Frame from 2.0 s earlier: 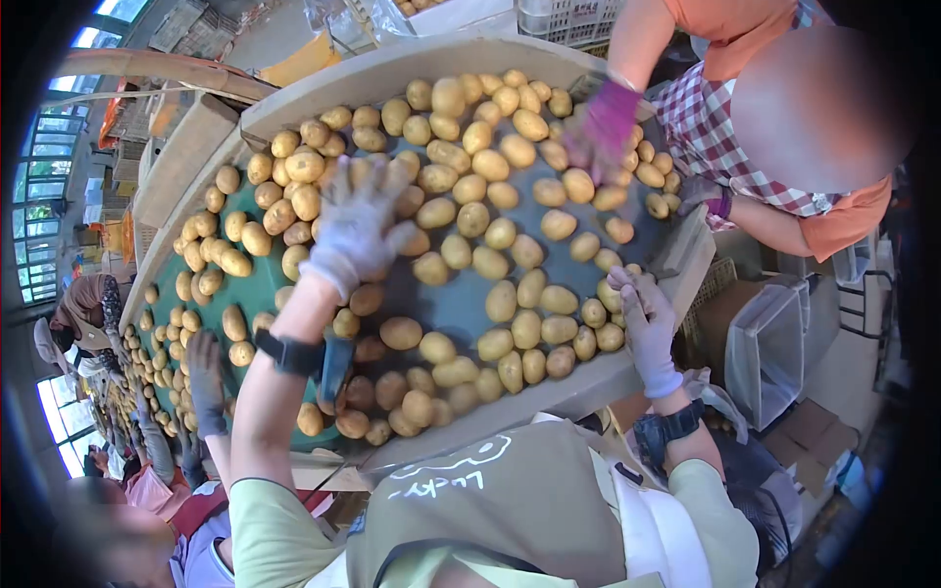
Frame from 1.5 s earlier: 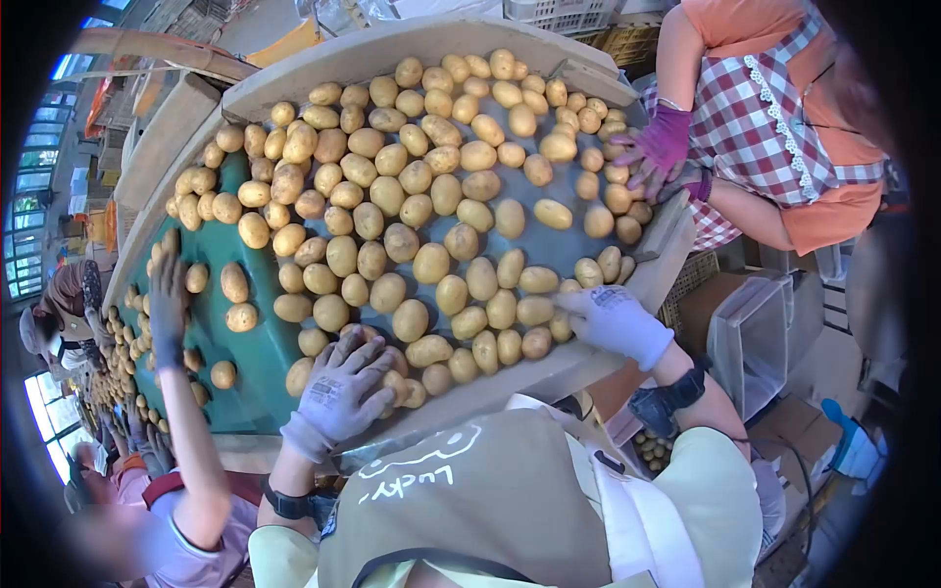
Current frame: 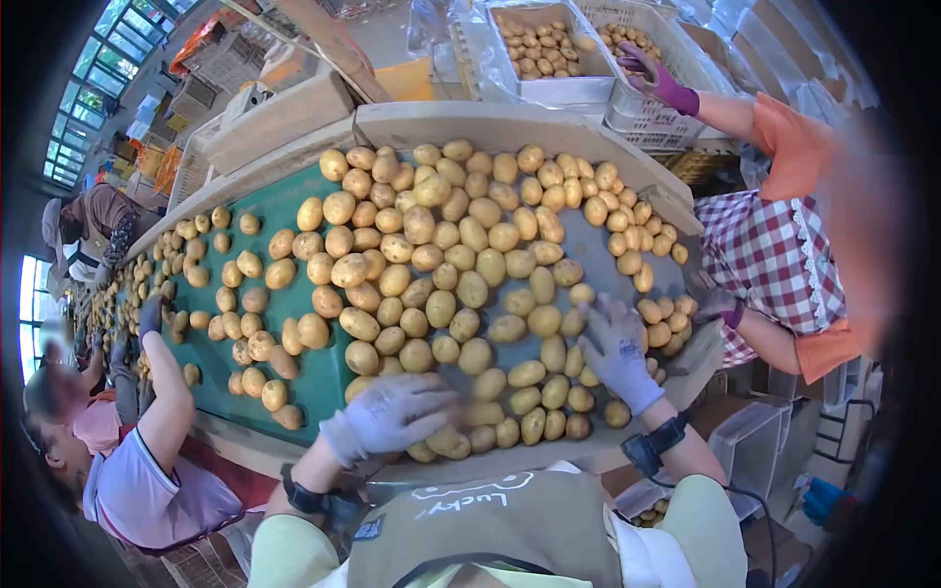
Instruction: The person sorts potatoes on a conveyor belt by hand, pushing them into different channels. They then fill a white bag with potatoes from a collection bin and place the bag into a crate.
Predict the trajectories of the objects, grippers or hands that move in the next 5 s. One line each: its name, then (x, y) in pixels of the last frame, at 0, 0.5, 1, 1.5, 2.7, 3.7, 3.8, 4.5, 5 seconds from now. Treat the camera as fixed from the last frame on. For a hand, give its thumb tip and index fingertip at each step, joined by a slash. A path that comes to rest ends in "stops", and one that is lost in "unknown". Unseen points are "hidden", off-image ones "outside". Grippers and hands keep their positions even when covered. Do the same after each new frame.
yellow potato: hidden hidden hidden hidden hidden (423, 200) (437, 51) hidden hidden
left hand: (442, 424)/(454, 401) (419, 370)/(426, 337) (416, 393)/(421, 360) (406, 405)/(414, 371) (396, 397)/(405, 368) (366, 415)/(372, 386) (364, 418)/(371, 391) (360, 411)/(368, 383) (346, 426)/(358, 394)
right hand: (577, 347)/(583, 308) (509, 292)/(512, 262) (553, 246)/(541, 211) (554, 293)/(560, 285) (468, 318)/(469, 297) (430, 226)/(430, 198) (446, 212)/(447, 196) (471, 335)/(468, 314) (443, 382)/(430, 343)

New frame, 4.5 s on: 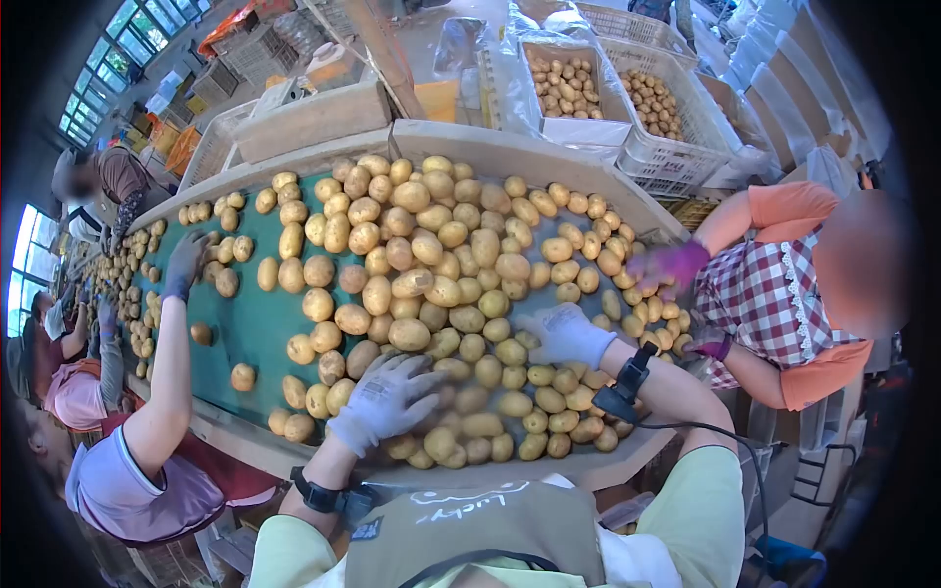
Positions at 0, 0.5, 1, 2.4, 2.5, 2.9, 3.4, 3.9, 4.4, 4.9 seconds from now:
left hand: (436, 401)/(443, 376) (429, 413)/(440, 384) (411, 401)/(413, 379) (387, 403)/(390, 385) (391, 401)/(390, 381) (394, 404)/(394, 380) (389, 401)/(389, 384) (395, 402)/(392, 387) (393, 420)/(395, 401) (427, 365)/(434, 332)
right hand: (529, 342)/(525, 324) (505, 380)/(494, 345) (565, 335)/(571, 311) (507, 353)/(505, 314) (468, 403)/(455, 365) (507, 429)/(490, 380) (586, 394)/(600, 346) (522, 401)/(515, 388) (514, 378)/(502, 338) (549, 239)/(555, 224)

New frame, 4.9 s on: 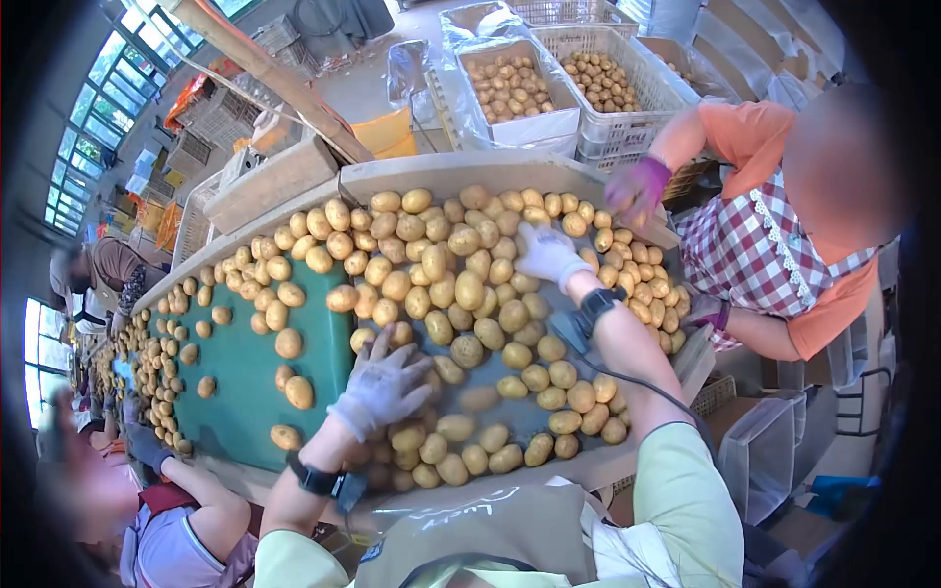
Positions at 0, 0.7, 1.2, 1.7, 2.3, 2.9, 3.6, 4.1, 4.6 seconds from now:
left hand: (425, 392)/(427, 361) (403, 394)/(402, 373) (405, 392)/(404, 372) (427, 432)/(426, 386) (398, 426)/(399, 396) (384, 437)/(392, 412) (354, 455)/(362, 430) (349, 457)/(355, 433) (329, 462)/(332, 438)
right hand: (519, 252)/(524, 235) (481, 208)/(484, 193) (507, 278)/(483, 250) (534, 404)/(520, 378) (514, 330)/(517, 320) (481, 367)/(466, 339) (491, 404)/(483, 355) (482, 385)/(496, 355) (407, 360)/(386, 302)

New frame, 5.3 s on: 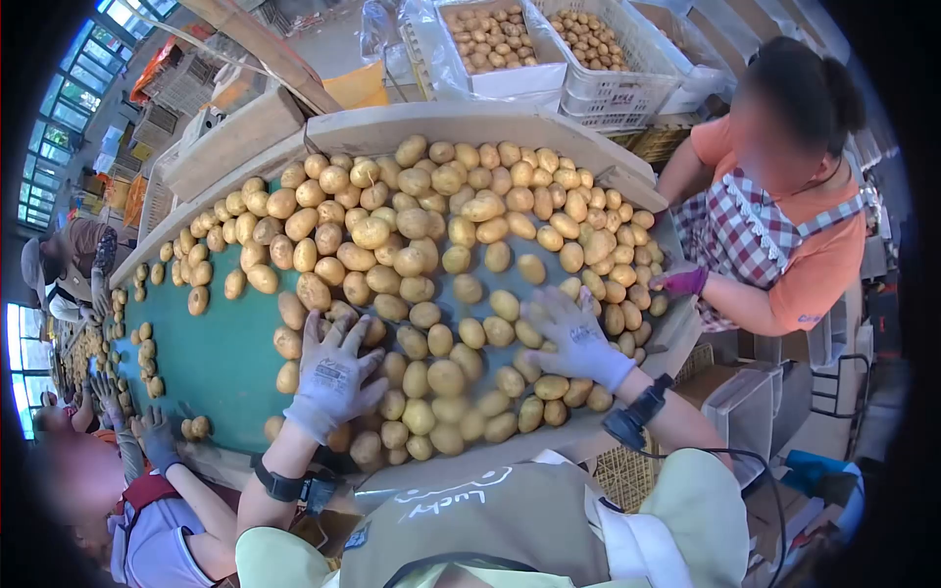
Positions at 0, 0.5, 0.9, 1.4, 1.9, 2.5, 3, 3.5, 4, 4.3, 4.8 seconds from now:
box of potatoes lined with a white bag: hidden hidden hidden hidden (652, 316) (652, 316) (652, 316) (646, 309) (631, 437) (634, 497) (623, 509)
yellow potato: hidden hidden (538, 212) (485, 75) hidden hidden hidden hidden hidden hidden hidden
left hand: (380, 382)/(379, 352) (397, 427)/(401, 394) (392, 421)/(393, 394) (387, 418)/(389, 399) (402, 409)/(393, 399) (607, 505)/(606, 493) (637, 369)/(641, 342) (617, 370)/(611, 364) (610, 513)/(604, 510) (622, 547)/(622, 543) (484, 537)/(486, 529)
right hand: (530, 353)/(525, 313) (495, 296)/(495, 259) (524, 219)/(533, 211) (470, 191)/(462, 147) (587, 441)/(593, 437) (579, 464)/(588, 448) (678, 360)/(690, 350) (665, 327)/(666, 325) (657, 482)/(659, 480) (652, 530)/(654, 531) (647, 541)/(651, 536)

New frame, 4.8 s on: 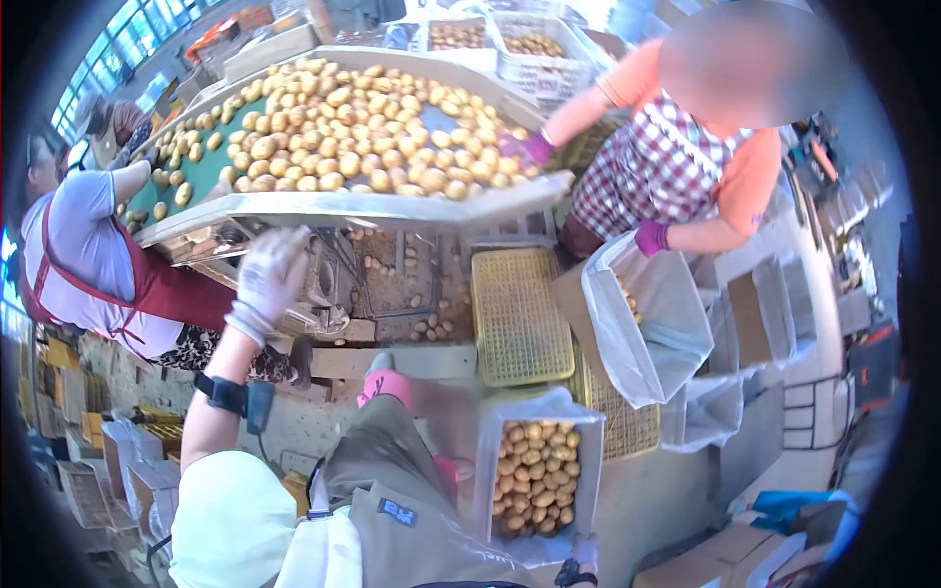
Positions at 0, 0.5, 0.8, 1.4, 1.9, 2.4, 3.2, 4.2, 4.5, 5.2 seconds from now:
box of potatoes lined with a white bag: (538, 478) (436, 378) (436, 378) hidden hidden hidden hidden hidden hidden hidden
yellow potato: hidden hidden hidden (366, 133) (394, 7) hidden hidden hidden hidden hidden
left hand: (303, 259)/(306, 234) (248, 194)/(243, 195) (249, 193)/(245, 194) (248, 180)/(243, 180) (245, 180)/(246, 176) (241, 185)/(243, 180) (236, 178)/(238, 171) (234, 178)/(235, 172) (232, 172)/(236, 167) outside
right hand: (573, 537)/(579, 535) (494, 330)/(505, 327) (366, 161)/(366, 145) (359, 150)/(359, 149) (368, 77)/(373, 54) (342, 159)/(337, 143) (374, 78)/(367, 62) (333, 149)/(336, 141) (373, 130)/(384, 129) (344, 76)/(354, 70)

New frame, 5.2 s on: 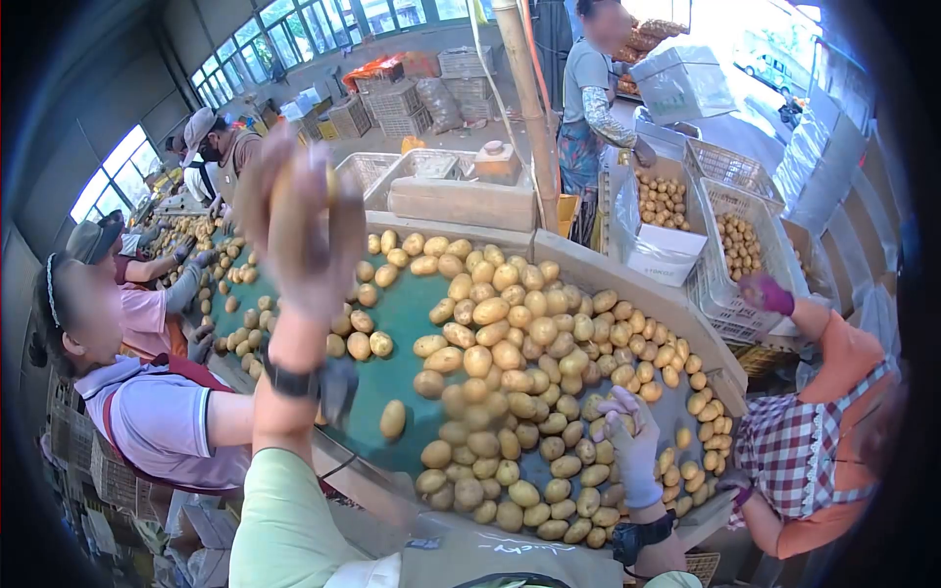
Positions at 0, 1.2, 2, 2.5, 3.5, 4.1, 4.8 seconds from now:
left hand: (380, 185)/(355, 139) (476, 427)/(490, 397) (479, 443)/(499, 415) (486, 443)/(503, 417) (540, 475)/(526, 468) (454, 390)/(458, 389) (416, 408)/(424, 369)
right hand: (603, 418)/(611, 389) (592, 475)/(603, 439) (606, 455)/(608, 433) (677, 369)/(678, 360) (536, 480)/(536, 423) (538, 480)/(552, 428) (559, 464)/(564, 432)

